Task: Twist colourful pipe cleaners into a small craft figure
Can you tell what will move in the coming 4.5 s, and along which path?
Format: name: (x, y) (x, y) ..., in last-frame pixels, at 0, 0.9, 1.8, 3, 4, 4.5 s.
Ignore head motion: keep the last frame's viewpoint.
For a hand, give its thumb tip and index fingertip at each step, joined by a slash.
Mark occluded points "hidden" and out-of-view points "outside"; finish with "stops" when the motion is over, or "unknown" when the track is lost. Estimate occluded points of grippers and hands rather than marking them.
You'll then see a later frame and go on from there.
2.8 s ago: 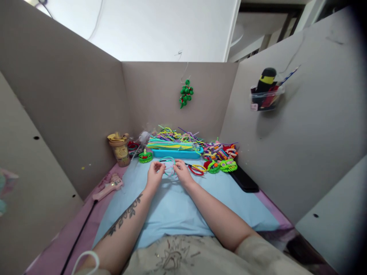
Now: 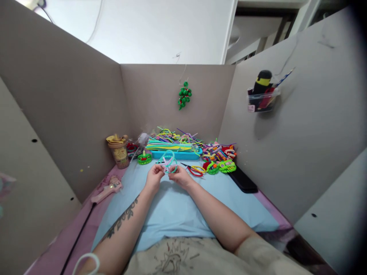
turquoise and pink pipe cleaner figure: (168, 161) (167, 162) (167, 161) (168, 166) (177, 173) (167, 166)
left hand: (165, 172)/(161, 170) (164, 170)/(159, 169) (165, 167)/(161, 164) (170, 171)/(165, 169) (172, 175)/(169, 172) (163, 169)/(159, 167)
right hand: (169, 175)/(171, 171) (171, 174)/(172, 169) (170, 172)/(170, 170) (173, 167)/(174, 169) (182, 163)/(180, 162) (188, 161)/(184, 159)

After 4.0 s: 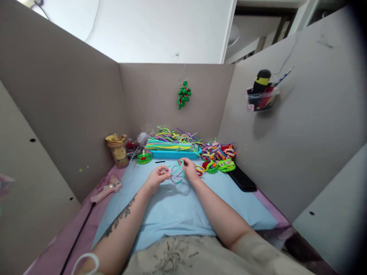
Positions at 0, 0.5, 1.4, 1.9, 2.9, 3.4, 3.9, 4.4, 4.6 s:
turquoise and pink pipe cleaner figure: (176, 172) (167, 166) (172, 168) (170, 165) (162, 166) (166, 168) stops
left hand: (171, 175)/(168, 171) (162, 168)/(158, 167) (167, 171)/(164, 168) (166, 170)/(162, 168) (159, 164)/(153, 166) (166, 168)/(159, 168) stops
right hand: (181, 163)/(179, 161) (187, 160)/(183, 159) (180, 165)/(180, 165) (176, 166)/(175, 167) (163, 213)/(166, 213) (173, 167)/(171, 166) (172, 168)/(169, 167) (170, 170)/(167, 169) (169, 171)/(165, 170)

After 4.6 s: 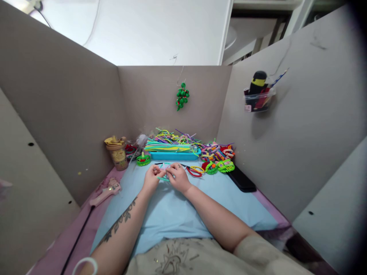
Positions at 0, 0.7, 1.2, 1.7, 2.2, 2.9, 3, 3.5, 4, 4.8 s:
turquoise and pink pipe cleaner figure: (165, 173) (166, 173) (166, 173) (161, 171) (163, 173) (166, 170) stops
left hand: (166, 172)/(159, 171) (165, 171)/(159, 168) (164, 170)/(157, 167) (160, 168)/(154, 167) (160, 170)/(153, 169) (164, 170)/(156, 169) stops
right hand: (168, 173)/(165, 172) (169, 172)/(166, 170) (172, 172)/(165, 169) (166, 179)/(163, 180) (172, 175)/(171, 177) (165, 172)/(165, 173) (167, 171)/(168, 174) (170, 169)/(171, 171) (173, 166)/(174, 170) (171, 168)/(171, 170)

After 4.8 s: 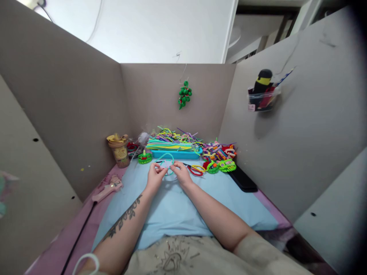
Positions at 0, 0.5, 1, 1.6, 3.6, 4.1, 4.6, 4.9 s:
left hand: (168, 169)/(160, 167) (168, 170)/(160, 169) (166, 170)/(161, 168) (161, 165)/(154, 168) (168, 170)/(161, 169) (167, 170)/(161, 170) (167, 170)/(162, 171) (161, 166)/(154, 167)
right hand: (172, 166)/(172, 168) (177, 165)/(178, 159) (181, 163)/(179, 162) (184, 160)/(184, 159) (171, 169)/(172, 171) (167, 177)/(166, 170) (169, 173)/(170, 169) (168, 174)/(169, 171)

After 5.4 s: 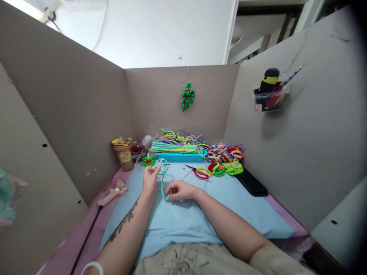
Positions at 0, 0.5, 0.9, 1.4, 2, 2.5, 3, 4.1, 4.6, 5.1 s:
turquoise and pink pipe cleaner figure: (163, 170) (173, 176) (175, 176) (172, 176) (174, 178) (172, 177) (174, 177) (175, 177) (165, 171) (167, 175)
left hand: (160, 167)/(153, 171) (174, 174)/(166, 174) (174, 175)/(166, 174) (172, 173)/(164, 174) (173, 174)/(165, 173) (171, 173)/(165, 171) (172, 173)/(165, 171) (170, 171)/(163, 170) (163, 167)/(157, 168) (162, 169)/(154, 168)
right hand: (169, 200)/(165, 196) (175, 174)/(178, 173) (176, 173)/(175, 174) (174, 175)/(172, 172) (175, 174)/(172, 175) (176, 173)/(173, 172) (176, 172)/(175, 173) (179, 172)/(174, 170) (171, 182)/(167, 182) (172, 181)/(170, 184)

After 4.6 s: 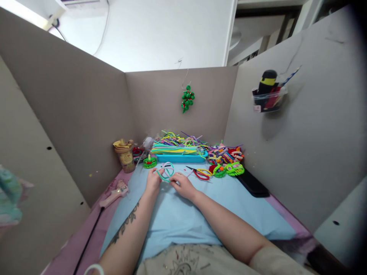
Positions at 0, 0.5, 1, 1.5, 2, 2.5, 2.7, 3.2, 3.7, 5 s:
turquoise and pink pipe cleaner figure: (166, 172) (168, 176) (166, 173) (173, 170) (174, 170) (175, 171) (175, 174) (176, 170) (175, 172) (178, 173)
left hand: (164, 169)/(158, 169) (163, 171)/(155, 170) (167, 171)/(161, 170) (172, 173)/(165, 172) (173, 173)/(166, 172) (175, 175)/(167, 173) (175, 175)/(167, 173) (173, 173)/(168, 171) (174, 174)/(169, 170) (172, 173)/(165, 171)
right hand: (171, 183)/(168, 183) (173, 182)/(170, 185) (174, 176)/(170, 172) (175, 174)/(174, 174) (177, 172)/(176, 174) (178, 171)/(178, 172) (177, 171)/(178, 174) (179, 169)/(180, 173) (176, 171)/(178, 176) (189, 164)/(189, 164)

